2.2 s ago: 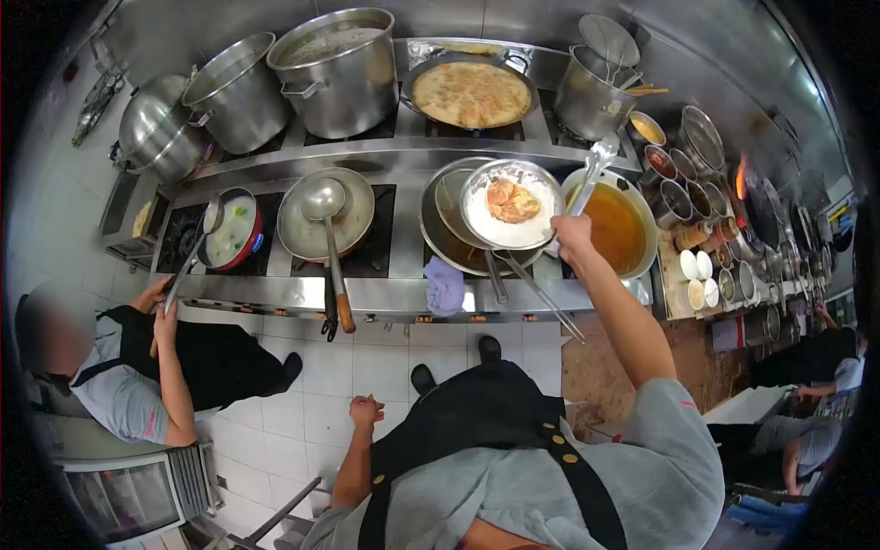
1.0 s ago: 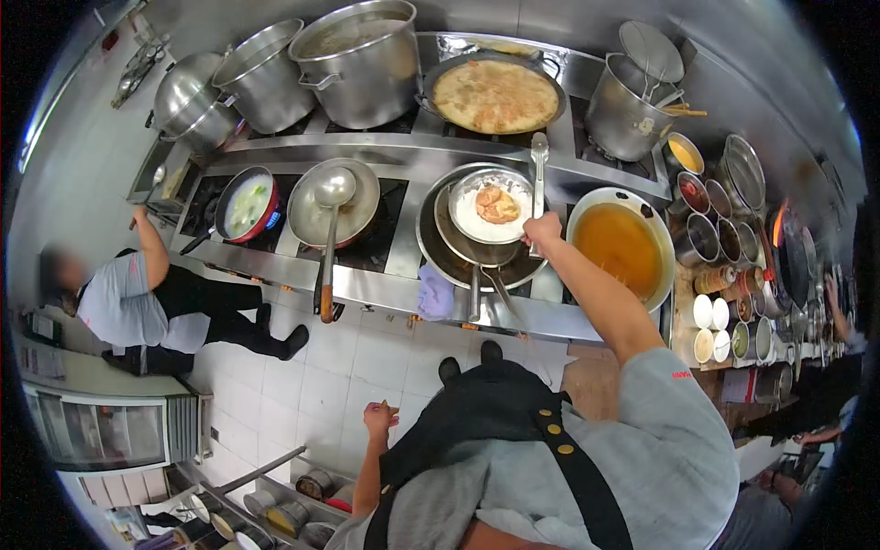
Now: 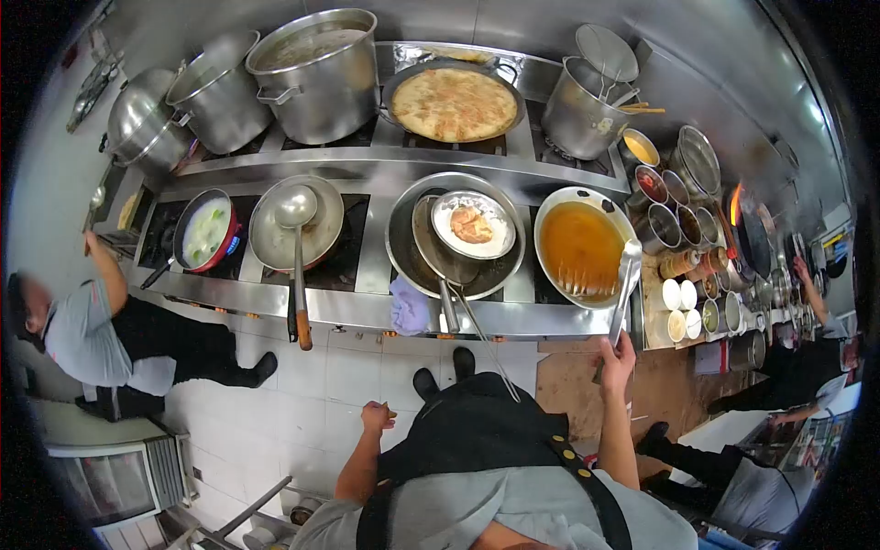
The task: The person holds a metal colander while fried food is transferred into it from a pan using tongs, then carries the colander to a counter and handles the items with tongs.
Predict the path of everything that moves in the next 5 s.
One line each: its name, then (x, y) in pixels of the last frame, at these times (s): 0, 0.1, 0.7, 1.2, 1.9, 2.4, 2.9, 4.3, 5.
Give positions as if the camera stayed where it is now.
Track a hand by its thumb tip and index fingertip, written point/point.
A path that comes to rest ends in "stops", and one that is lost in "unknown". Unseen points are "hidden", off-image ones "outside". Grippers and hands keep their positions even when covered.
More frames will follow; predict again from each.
metal tongs: (622, 300) (622, 309) (597, 244) (561, 432) (524, 457) (515, 497) (489, 502) hidden (525, 523)
left hand: (387, 403)/(384, 407) (389, 397)/(386, 401) (428, 435)/(429, 442) (535, 499)/(539, 502) (576, 499)/(580, 500) (625, 435)/(627, 436) (616, 458)/(619, 450) unknown
right hand: (603, 338)/(609, 329) (606, 348)/(615, 338) (601, 299)/(605, 289) (613, 405)/(600, 395) (550, 448)/(548, 437) (523, 493)/(516, 488) (501, 462)/(495, 464) (555, 508)/(547, 507) (535, 509)/(526, 507)

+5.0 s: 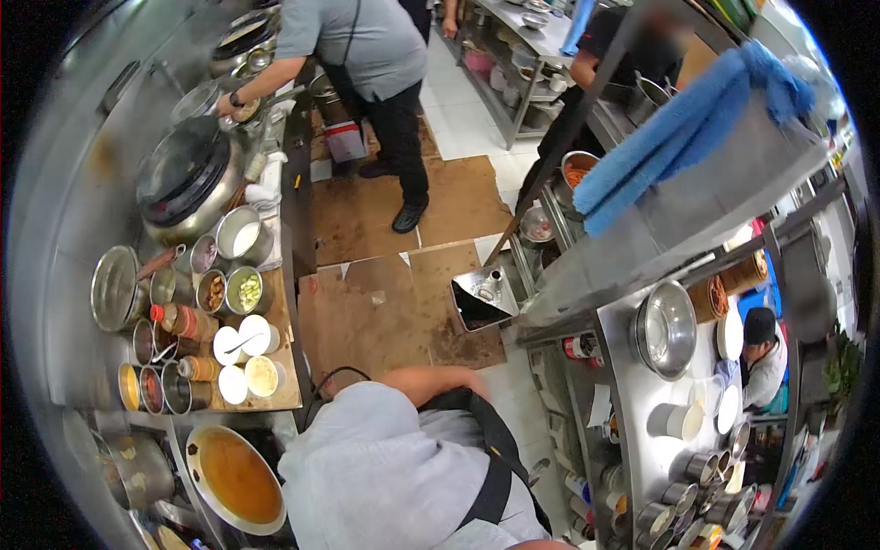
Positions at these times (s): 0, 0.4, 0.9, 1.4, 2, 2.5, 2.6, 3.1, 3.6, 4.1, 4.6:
metal tongs: (536, 472) (499, 496) (496, 513) (509, 534) outside outside outside outside hidden hidden hidden
metal colander: (667, 330) (667, 330) (666, 326) (655, 383) outside outside outside outside outside outside outside
left hand: (496, 399)/(503, 396) (546, 372)/(541, 378) (636, 319)/(635, 315) (633, 361)/(634, 358) outside outside outside outside outside outside outside
right hand: (517, 470)/(516, 472) (464, 504)/(463, 506) (471, 502)/(456, 507) (488, 519)/(474, 521) outside outside outside outside outside outside unknown

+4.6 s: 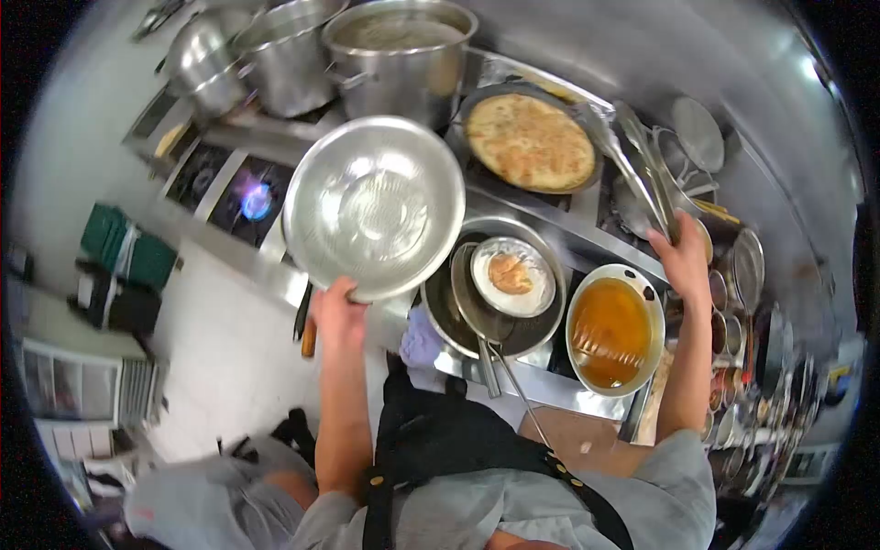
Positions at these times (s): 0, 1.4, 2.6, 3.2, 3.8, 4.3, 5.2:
metal tongs: (639, 176) (558, 115) (576, 152) (567, 144) (537, 124) (552, 125) (545, 133)
metal colander: (374, 208) (422, 225) (451, 223) (443, 224) stops
left hand: (351, 281)/(342, 266) (372, 266)/(370, 252) (398, 257)/(399, 244) (389, 258)/(388, 246) stops
right hand: (655, 231)/(671, 215) (576, 121)/(577, 119) (602, 183)/(612, 163) (600, 158)/(600, 156) (559, 113)/(560, 115) (586, 121)/(585, 124) (577, 122)/(575, 119)

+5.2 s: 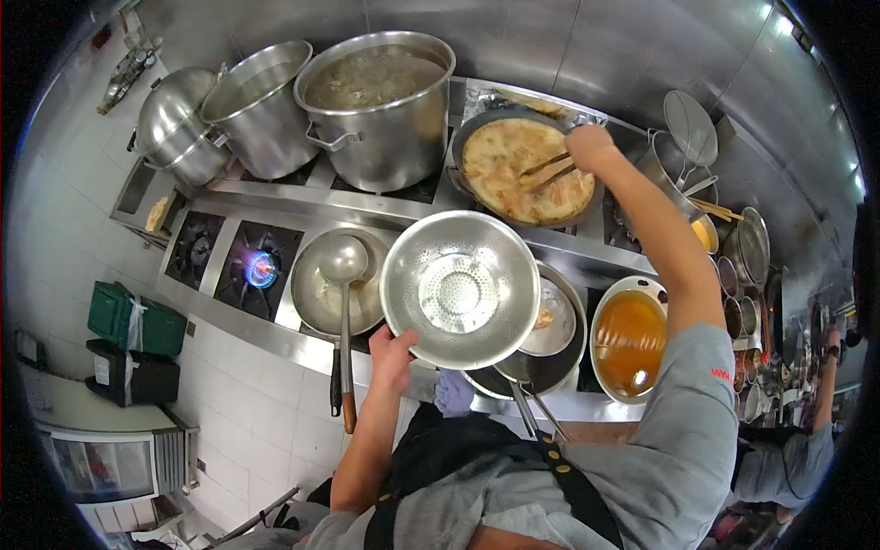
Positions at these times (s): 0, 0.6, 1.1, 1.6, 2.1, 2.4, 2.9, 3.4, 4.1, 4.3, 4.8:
metal tongs: (551, 170) (562, 178) (556, 156) (545, 158) (551, 167) (534, 158) (530, 158) (530, 166) (530, 162) stops
metal colander: (459, 290) (464, 288) (442, 298) (446, 300) (447, 300) (450, 299) (447, 296) (450, 294) (456, 291) stops
left hand: (416, 334)/(414, 318) (420, 333)/(419, 319) (401, 346)/(398, 331) (403, 345)/(400, 331) (403, 345)/(401, 331) (404, 346)/(402, 330) (402, 338)/(403, 326) (405, 338)/(404, 323) (410, 336)/(409, 322) stops
right hand: (583, 156)/(580, 151) (597, 181)/(597, 178) (590, 163)/(590, 160) (578, 162)/(580, 158) (581, 169)/(581, 166) (557, 165)/(559, 155) (549, 163)/(552, 159) (549, 178)/(556, 166) (553, 175)/(556, 163) (554, 170)/(556, 163) (563, 166)/(562, 163)

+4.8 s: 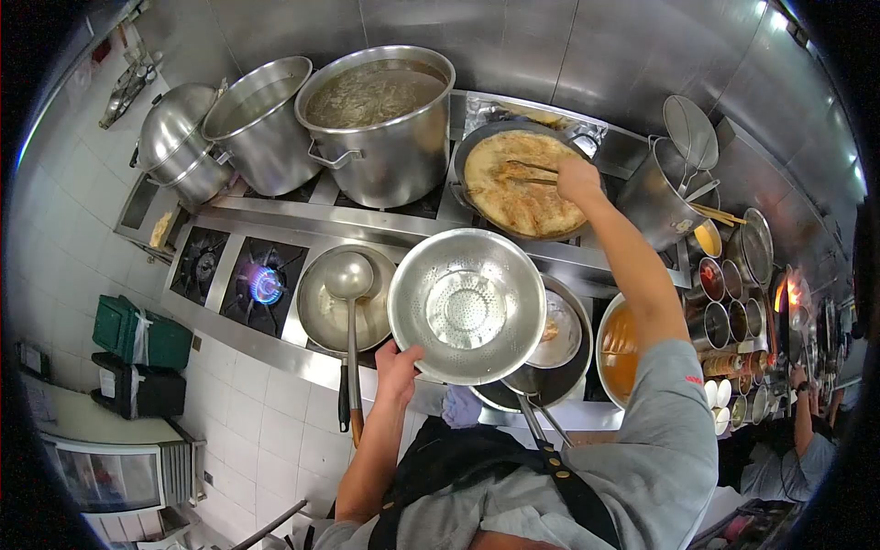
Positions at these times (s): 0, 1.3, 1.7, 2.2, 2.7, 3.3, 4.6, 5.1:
metal tongs: (538, 173) (525, 170) (533, 177) (570, 185) (563, 194) (586, 198) (564, 190) (545, 191)
metal colander: (466, 307) (453, 299) (455, 298) (476, 293) (486, 299) (495, 279) (466, 292) (469, 295)
round golden fried piece: hidden hidden hidden hidden (535, 194) (545, 171) (461, 281) (464, 283)
left hand: (421, 349)/(420, 335) (411, 345)/(409, 332) (411, 344)/(410, 332) (431, 337)/(429, 322) (437, 340)/(435, 325) (457, 318)/(456, 307) (433, 339)/(431, 330) (432, 340)/(430, 333)
right hand: (565, 179)/(564, 175) (548, 175)/(548, 166) (555, 185)/(557, 173) (604, 200)/(604, 194) (593, 197)/(593, 194) (615, 229)/(618, 215) (595, 208)/(604, 200) (564, 208)/(571, 201)

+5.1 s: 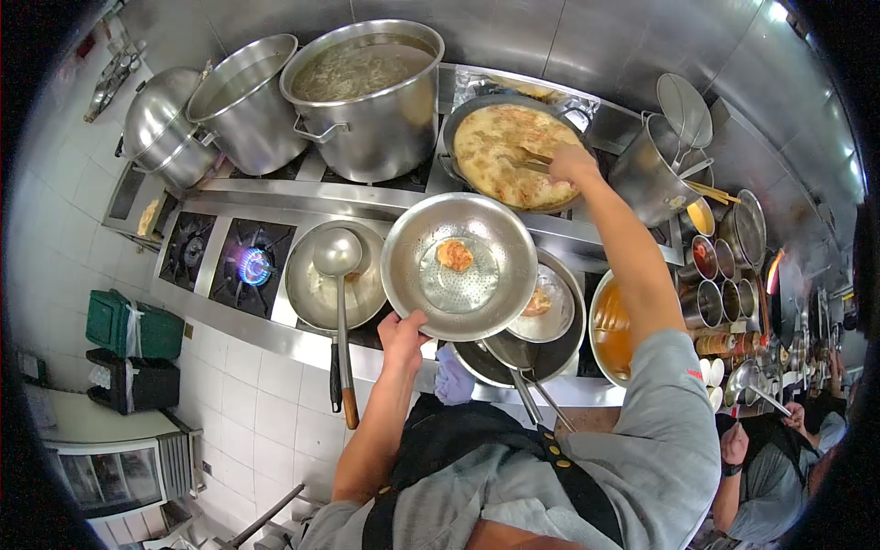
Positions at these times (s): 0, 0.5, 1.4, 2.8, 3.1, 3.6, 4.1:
metal tongs: (536, 162) (551, 171) (565, 193) (544, 144) (556, 138) (547, 144) (545, 147)
metal colander: (459, 267) (472, 261) (467, 247) (454, 261) (456, 267) (464, 268) (463, 274)
round golden fried piece: (454, 254) (468, 250) (463, 237) (446, 247) (448, 252) (458, 252) (456, 257)
golden fried piece: hidden hidden (518, 174) (457, 274) (458, 279) (467, 281) (465, 288)
left hand: (422, 314)/(420, 307) (432, 308)/(431, 299) (435, 289)/(433, 283) (421, 312)/(418, 303) (420, 315)/(418, 307) (425, 319)/(423, 308) (422, 323)/(420, 313)
right hand: (556, 180)/(563, 172) (576, 179)/(577, 172) (605, 223)/(602, 207) (568, 153)/(569, 146) (581, 151)/(583, 143) (571, 159)/(577, 147) (566, 161)/(572, 148)

